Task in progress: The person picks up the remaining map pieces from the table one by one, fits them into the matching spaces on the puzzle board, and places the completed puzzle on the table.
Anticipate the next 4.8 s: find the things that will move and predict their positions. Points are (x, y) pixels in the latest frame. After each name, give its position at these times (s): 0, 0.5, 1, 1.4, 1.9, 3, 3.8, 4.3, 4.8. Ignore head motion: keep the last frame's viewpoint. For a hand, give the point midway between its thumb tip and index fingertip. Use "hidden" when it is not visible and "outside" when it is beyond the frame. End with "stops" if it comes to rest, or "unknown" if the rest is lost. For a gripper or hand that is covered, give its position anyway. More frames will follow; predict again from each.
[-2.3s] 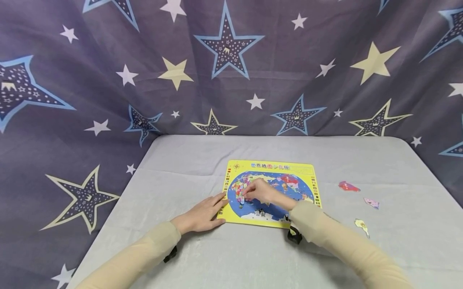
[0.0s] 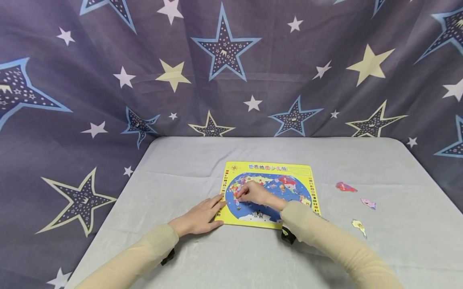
right hand: (233, 198) (241, 193) (260, 194) (279, 196) (306, 201) (347, 218) (351, 225) stops

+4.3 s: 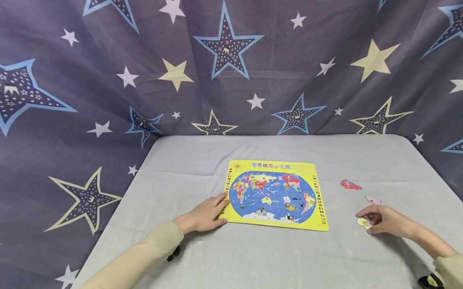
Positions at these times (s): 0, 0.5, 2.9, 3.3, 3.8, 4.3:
pale yellow map piece: (363, 222) (364, 222) (344, 209) (335, 206) (324, 201) (314, 198)
right hand: (354, 224) (356, 223) (339, 204) (332, 201) (321, 197) (312, 194)

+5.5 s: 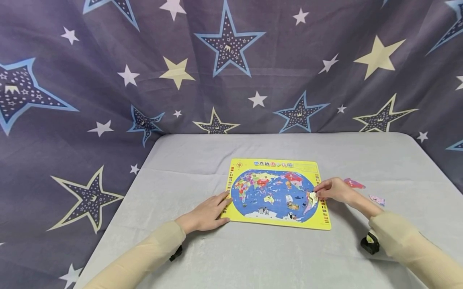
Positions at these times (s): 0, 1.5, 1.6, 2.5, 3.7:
right hand: (310, 192) (307, 196) (307, 196) (308, 196) (327, 188)

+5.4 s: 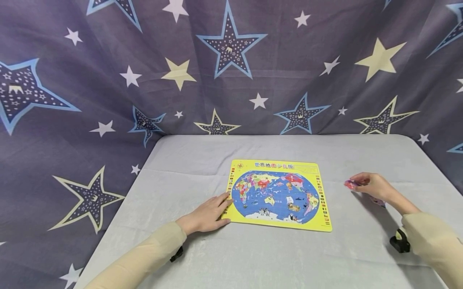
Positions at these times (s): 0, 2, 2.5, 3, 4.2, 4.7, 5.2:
red map piece: (352, 185) (356, 182) (347, 180) (334, 177) (307, 175) (298, 176) (295, 177)
right hand: (345, 183) (352, 178) (342, 176) (329, 174) (302, 171) (296, 172) (291, 172)

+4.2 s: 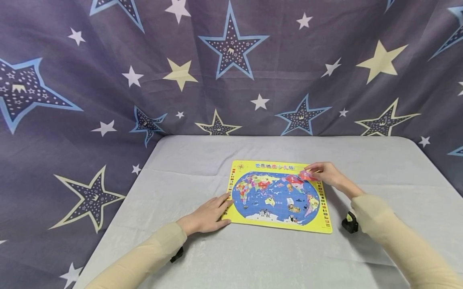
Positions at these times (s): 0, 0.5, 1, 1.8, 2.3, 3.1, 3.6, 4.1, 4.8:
red map piece: (307, 176) (299, 177) (296, 178) stops
right hand: (303, 172) (296, 173) (292, 173) (288, 175) (289, 178) (290, 178) (298, 177) (311, 180) (329, 187)

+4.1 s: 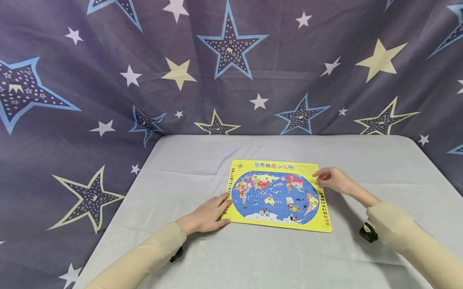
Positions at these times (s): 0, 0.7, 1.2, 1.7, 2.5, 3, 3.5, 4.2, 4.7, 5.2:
light pink map piece: (379, 203) (379, 203) (379, 203) (379, 203) (377, 201) (378, 202) (379, 202) (379, 202) (372, 198) (360, 194)
right hand: (310, 179) (328, 186) (346, 188) (361, 194) (372, 201) (373, 202) (371, 203) (370, 203) (367, 198) (357, 193)

